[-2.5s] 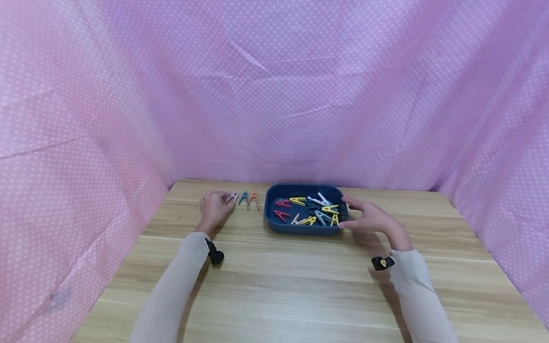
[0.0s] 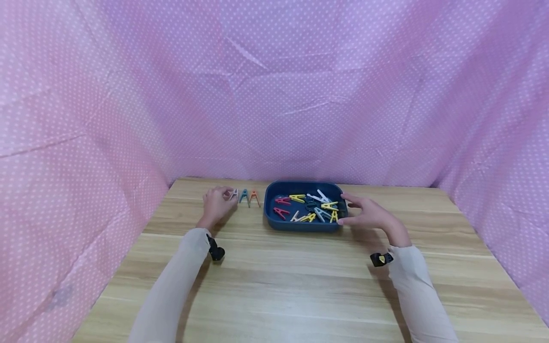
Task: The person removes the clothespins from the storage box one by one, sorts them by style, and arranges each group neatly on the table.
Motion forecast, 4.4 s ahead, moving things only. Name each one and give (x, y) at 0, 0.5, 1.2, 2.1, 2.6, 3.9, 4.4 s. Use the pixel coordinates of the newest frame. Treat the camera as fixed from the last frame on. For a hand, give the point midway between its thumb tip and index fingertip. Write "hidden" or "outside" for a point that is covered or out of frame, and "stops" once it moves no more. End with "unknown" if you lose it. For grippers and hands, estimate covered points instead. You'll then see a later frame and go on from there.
left hand: (232, 195) (246, 189) (294, 194) (321, 212) (320, 209) (315, 210) (312, 205)

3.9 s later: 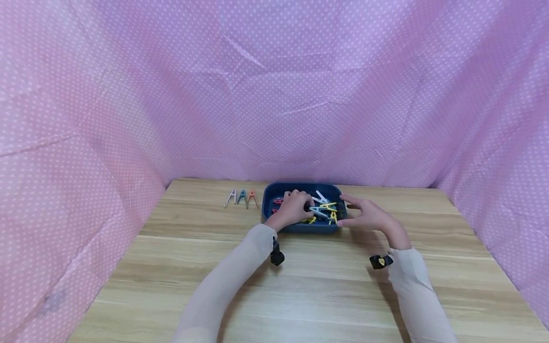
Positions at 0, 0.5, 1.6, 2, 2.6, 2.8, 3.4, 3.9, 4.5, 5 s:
light blue clothespin: (317, 212) (315, 205) (290, 182) (269, 170) (235, 168) (226, 170) (216, 179) (219, 186) (221, 193) (221, 196)
left hand: (313, 212) (311, 206) (284, 181) (260, 168) (232, 168) (224, 169) (213, 177) (216, 186) stops

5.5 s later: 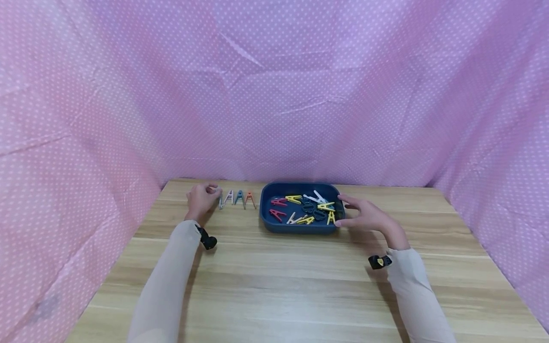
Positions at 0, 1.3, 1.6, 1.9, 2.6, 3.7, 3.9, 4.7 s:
left hand: (215, 189) (235, 176) (259, 173) (284, 181) (304, 211) (303, 216) (300, 216) (291, 215)

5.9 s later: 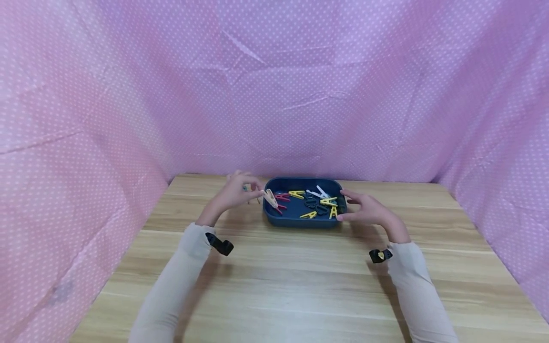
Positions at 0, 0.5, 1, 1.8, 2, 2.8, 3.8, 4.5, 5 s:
beige clothespin: (270, 198) (247, 183) (215, 175) (205, 184) (208, 187) (211, 191) stops
left hand: (260, 194) (230, 181) (198, 178) (196, 187) (198, 189) (204, 201) (211, 204) (207, 206) (207, 206)

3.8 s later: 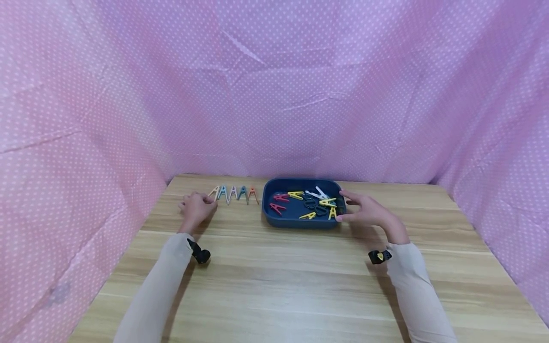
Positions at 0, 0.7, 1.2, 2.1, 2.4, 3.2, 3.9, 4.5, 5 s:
left hand: (211, 205) (207, 206) (206, 207) (228, 183) (254, 179) (307, 186) (316, 190) (313, 193) (307, 194)

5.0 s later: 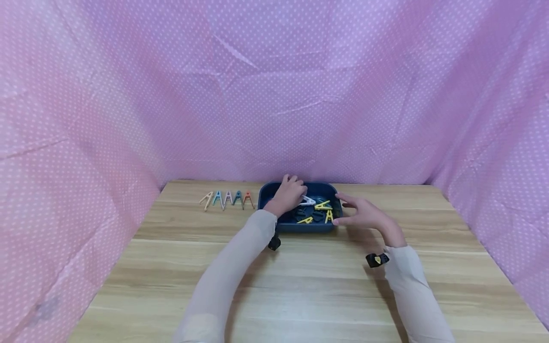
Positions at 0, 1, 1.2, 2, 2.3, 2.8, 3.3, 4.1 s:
white clothespin: (308, 201) (298, 187) (295, 186) (269, 181) (248, 177) (214, 178) (195, 187) (191, 196)
left hand: (302, 197) (290, 184) (287, 183) (259, 179) (239, 177) (205, 180) (185, 188) (182, 198)

